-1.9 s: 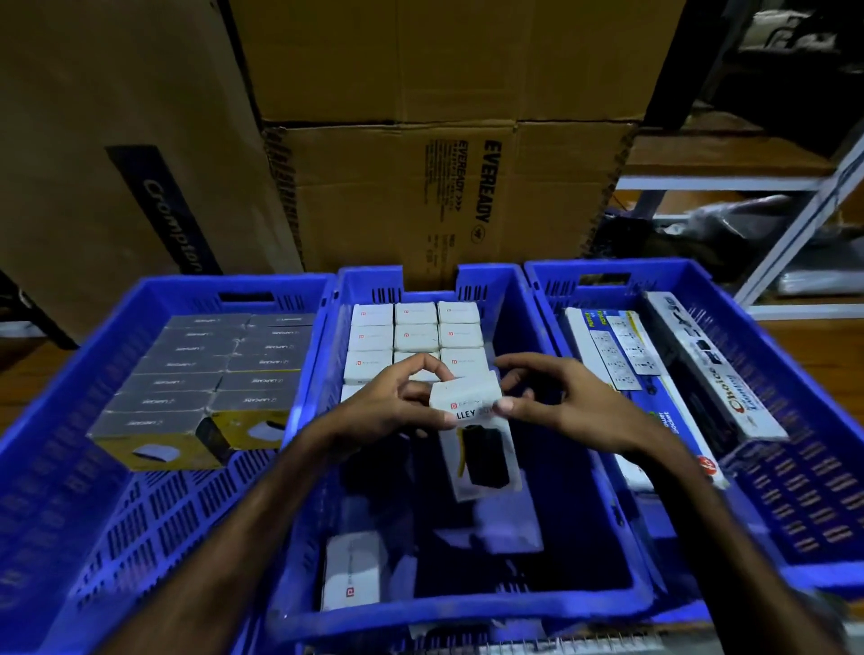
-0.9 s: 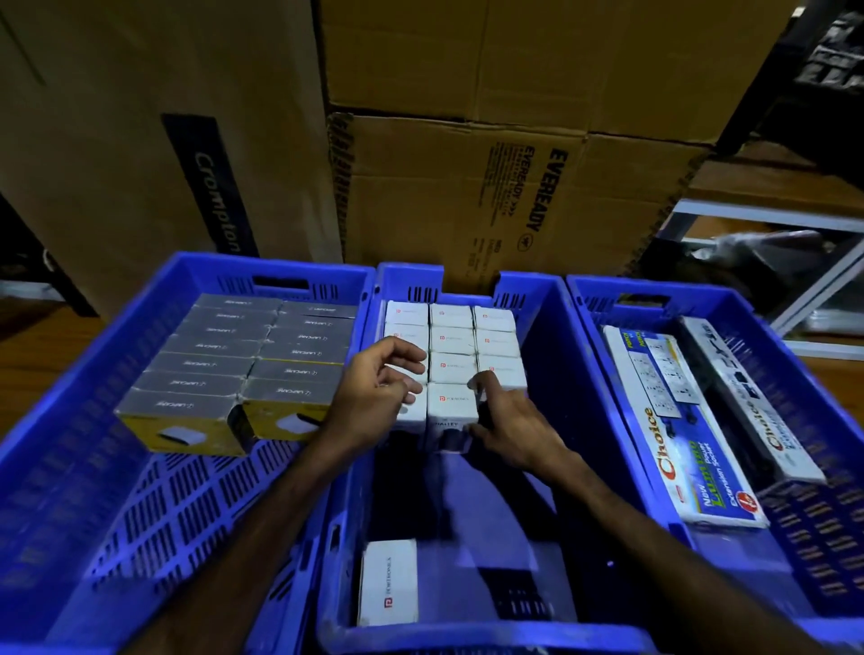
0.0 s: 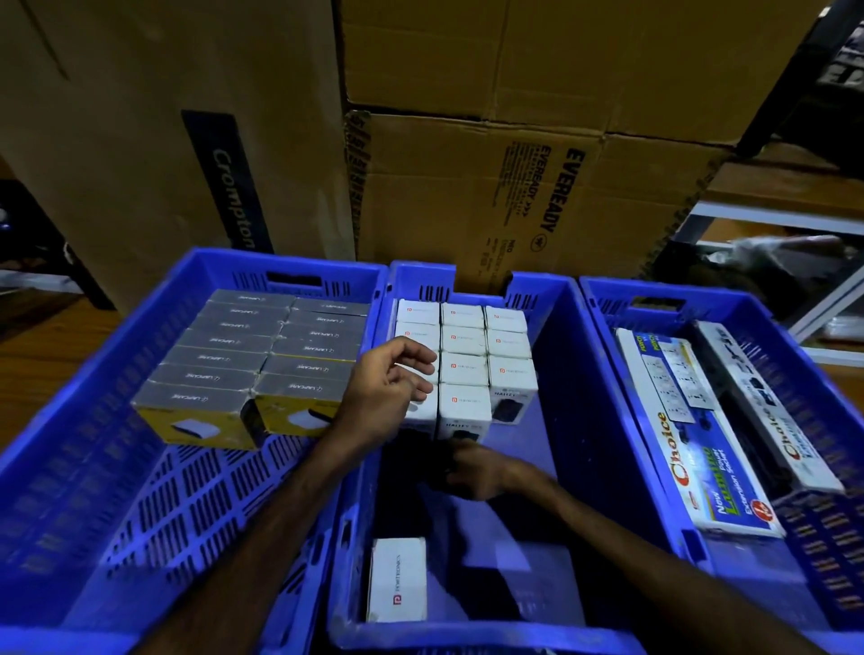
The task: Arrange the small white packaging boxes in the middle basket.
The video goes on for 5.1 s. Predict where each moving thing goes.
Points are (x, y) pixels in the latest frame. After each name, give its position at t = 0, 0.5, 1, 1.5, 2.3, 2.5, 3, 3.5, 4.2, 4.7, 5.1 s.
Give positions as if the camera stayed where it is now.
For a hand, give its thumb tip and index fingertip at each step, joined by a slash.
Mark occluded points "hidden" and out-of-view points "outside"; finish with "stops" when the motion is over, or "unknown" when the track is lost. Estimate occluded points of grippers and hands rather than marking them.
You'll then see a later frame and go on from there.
small white product box: (398, 579) (398, 579) (398, 579) (426, 552) (524, 383) (507, 403) (527, 424) (533, 428) (508, 415) (513, 418) (515, 422)
left hand: (406, 384)/(434, 366) (406, 388)/(433, 371) (407, 394)/(432, 374) (412, 402)/(439, 387) (479, 363)/(516, 409) (493, 367)/(506, 390) (503, 461)/(521, 378) (498, 432)/(482, 375) (473, 418)/(466, 400) (486, 438)/(485, 424) (589, 512)/(594, 493)
right hand: (432, 462)/(449, 497) (438, 472)/(426, 460) (436, 575)/(364, 535) (445, 555)/(427, 493) (550, 417)/(572, 364) (525, 468)/(555, 408) (559, 430)/(561, 370) (554, 444)/(567, 407) (523, 434)/(534, 386) (527, 443)/(545, 395) (636, 495)/(632, 473)

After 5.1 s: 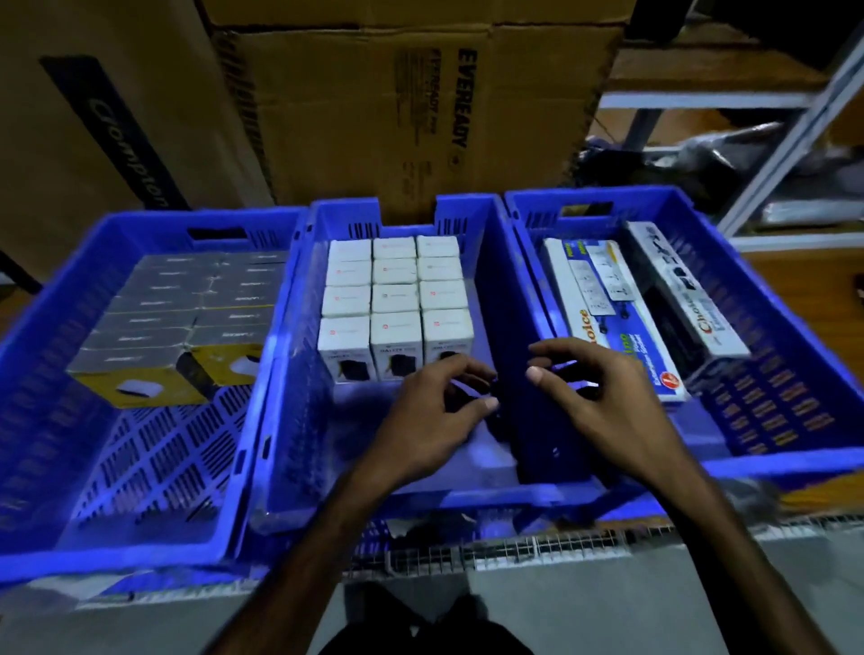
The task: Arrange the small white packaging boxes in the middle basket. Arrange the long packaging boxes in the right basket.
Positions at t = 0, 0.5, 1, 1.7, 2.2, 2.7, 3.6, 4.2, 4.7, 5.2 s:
long Choice extension board box: (610, 311) (610, 311) (626, 314) (608, 310) (638, 287) (657, 270) (670, 252) (734, 257) (758, 262) (764, 255)
long Choice extension board box: hidden hidden hidden hidden (620, 274) (620, 274) (601, 305) (591, 320) (580, 306) (583, 305)
left hand: (493, 396)/(495, 379) (612, 418)/(617, 404) (702, 380)/(665, 337) (661, 346)/(612, 350) (699, 314)/(609, 291) (663, 284)/(626, 262) (625, 317)/(633, 296) (610, 343)/(574, 349) (621, 339)/(561, 309) (640, 315)/(556, 279)
right hand: (531, 373)/(527, 354) (687, 404)/(681, 394) (713, 357)/(705, 347) (664, 368)/(657, 342) (680, 397)/(681, 302) (743, 273)/(766, 228) (758, 272)/(730, 244) (766, 300)/(805, 251) (787, 317)/(832, 265) (787, 313)/(831, 266)

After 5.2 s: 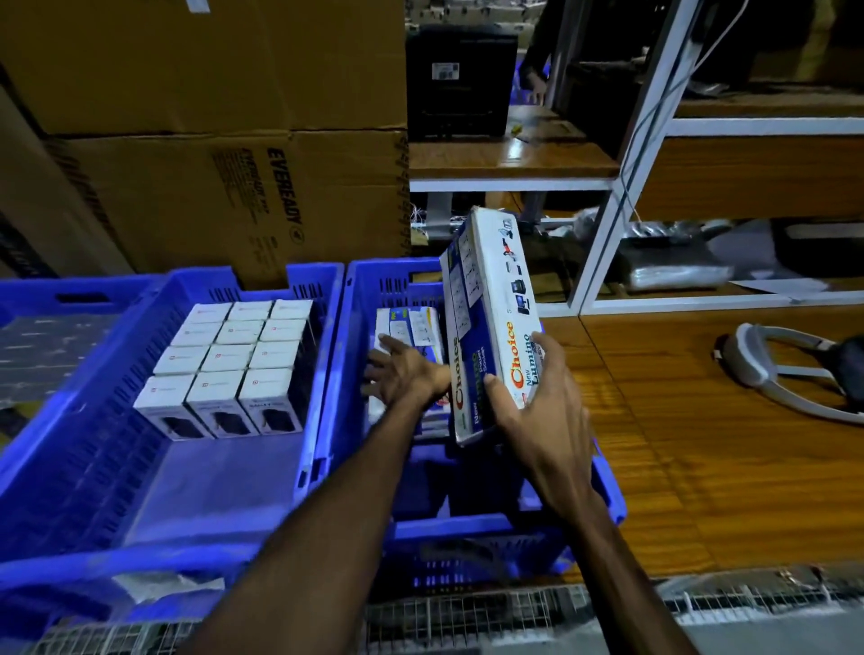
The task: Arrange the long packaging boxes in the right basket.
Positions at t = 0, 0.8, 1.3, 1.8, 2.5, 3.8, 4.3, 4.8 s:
long Choice extension board box: (490, 321) (461, 317) (461, 339) (459, 340) (448, 346) stops
long Choice extension board box: (409, 365) (371, 314) (362, 316) (366, 322) (373, 316) (407, 334) (406, 351) (406, 351)
left hand: (453, 375)/(381, 340) (370, 285)/(389, 312) (346, 308)/(374, 314) (356, 310)/(376, 320) (361, 318)/(392, 320) (375, 333)/(385, 331) (375, 340)/(387, 341) (366, 333)/(385, 342)
right hand: (491, 376)/(536, 332) (448, 379)/(492, 338) (457, 389)/(470, 368) (452, 390)/(468, 348) (385, 389)/(428, 319) (413, 391)/(438, 350) (408, 408)/(426, 358) (387, 415)/(433, 353)

